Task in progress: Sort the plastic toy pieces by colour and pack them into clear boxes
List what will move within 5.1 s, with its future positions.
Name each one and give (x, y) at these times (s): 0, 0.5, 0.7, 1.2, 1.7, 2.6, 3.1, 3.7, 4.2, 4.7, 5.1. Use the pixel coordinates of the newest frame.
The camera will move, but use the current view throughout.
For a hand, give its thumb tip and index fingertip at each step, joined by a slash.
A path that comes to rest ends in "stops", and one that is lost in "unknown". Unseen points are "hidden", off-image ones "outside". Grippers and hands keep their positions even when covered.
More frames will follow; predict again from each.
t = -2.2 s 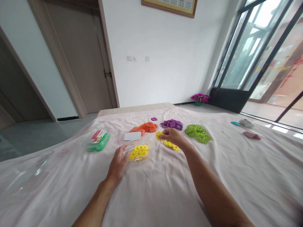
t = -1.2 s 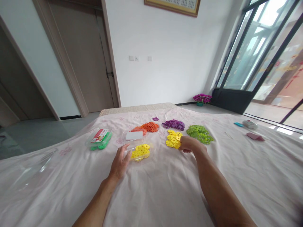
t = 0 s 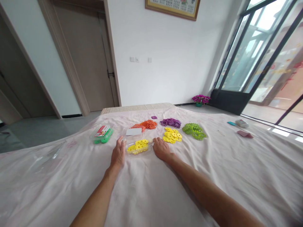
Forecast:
right hand: (155, 144)/(154, 144) (157, 144)/(155, 144) (156, 144)/(154, 144) (158, 144)/(154, 144) (158, 145)/(154, 144) (157, 144)/(154, 144) (157, 144)/(155, 145) (157, 144)/(155, 144) (157, 143)/(155, 144) (169, 134)/(167, 133) (180, 136)/(181, 136)

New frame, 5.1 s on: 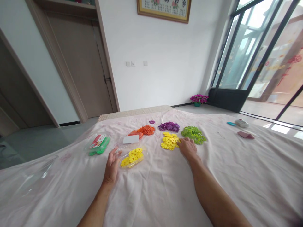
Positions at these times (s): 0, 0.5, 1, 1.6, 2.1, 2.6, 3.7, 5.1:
right hand: (178, 142)/(180, 141) (183, 137)/(181, 140) (145, 148)/(144, 149) (171, 140)/(173, 140) (165, 138)/(165, 139) (148, 145)/(145, 145) (163, 137)/(164, 138) (167, 142)/(167, 145)

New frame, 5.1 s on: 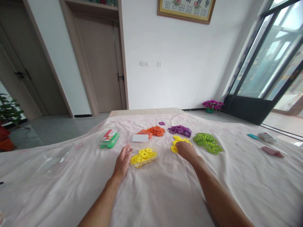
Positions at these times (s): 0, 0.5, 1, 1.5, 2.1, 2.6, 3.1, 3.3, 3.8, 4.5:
small bunch of yellow toy pieces: (174, 149) (161, 143) hidden hidden hidden hidden hidden hidden hidden hidden
right hand: (179, 146)/(178, 150) (164, 142)/(161, 141) (167, 150)/(169, 145) (171, 150)/(174, 149) (176, 146)/(173, 145) (154, 151)/(150, 146) (175, 144)/(177, 141) (176, 146)/(179, 145) (173, 145)/(175, 147) (173, 146)/(171, 143)

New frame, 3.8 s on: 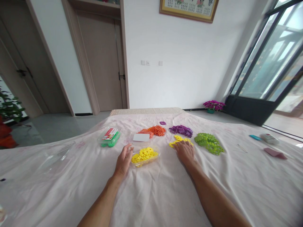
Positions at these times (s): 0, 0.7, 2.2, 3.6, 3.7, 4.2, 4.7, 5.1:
pile of yellow toy pieces: (180, 143) (183, 145) (183, 145) (183, 145) (183, 145) (177, 142) (175, 147) (169, 151)
right hand: (175, 145)/(176, 147) (174, 146)/(172, 142) (160, 148)/(156, 143) (164, 143)/(162, 139) (172, 141)/(173, 135) (176, 144)/(178, 141) (174, 140)/(174, 136) (169, 140)/(165, 143)

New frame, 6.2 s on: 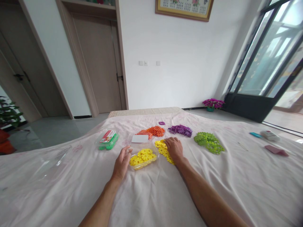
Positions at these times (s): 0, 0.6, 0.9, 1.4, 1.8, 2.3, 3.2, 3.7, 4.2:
small bunch of yellow toy pieces: hidden hidden hidden (173, 149) (172, 148) (148, 152) hidden hidden hidden
small bunch of yellow toy pieces: hidden hidden hidden hidden hidden hidden (170, 147) (169, 143) (151, 151)
right hand: (164, 141)/(163, 142) (160, 142)/(157, 141) (172, 145)/(172, 145) (175, 152)/(176, 149) (173, 146)/(174, 146) (154, 147)/(152, 143) (172, 149)/(173, 147) (168, 142)/(171, 142) (162, 143)/(161, 142)

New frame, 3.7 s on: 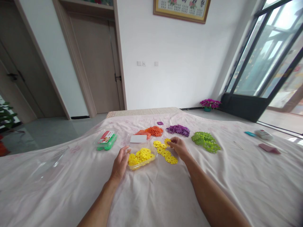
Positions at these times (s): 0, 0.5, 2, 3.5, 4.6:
small bunch of yellow toy pieces: (168, 143) (150, 151) hidden hidden hidden
right hand: (166, 142)/(169, 141) (160, 143)/(160, 142) (163, 149)/(164, 150) (170, 151)/(171, 152) (165, 149)/(167, 143)

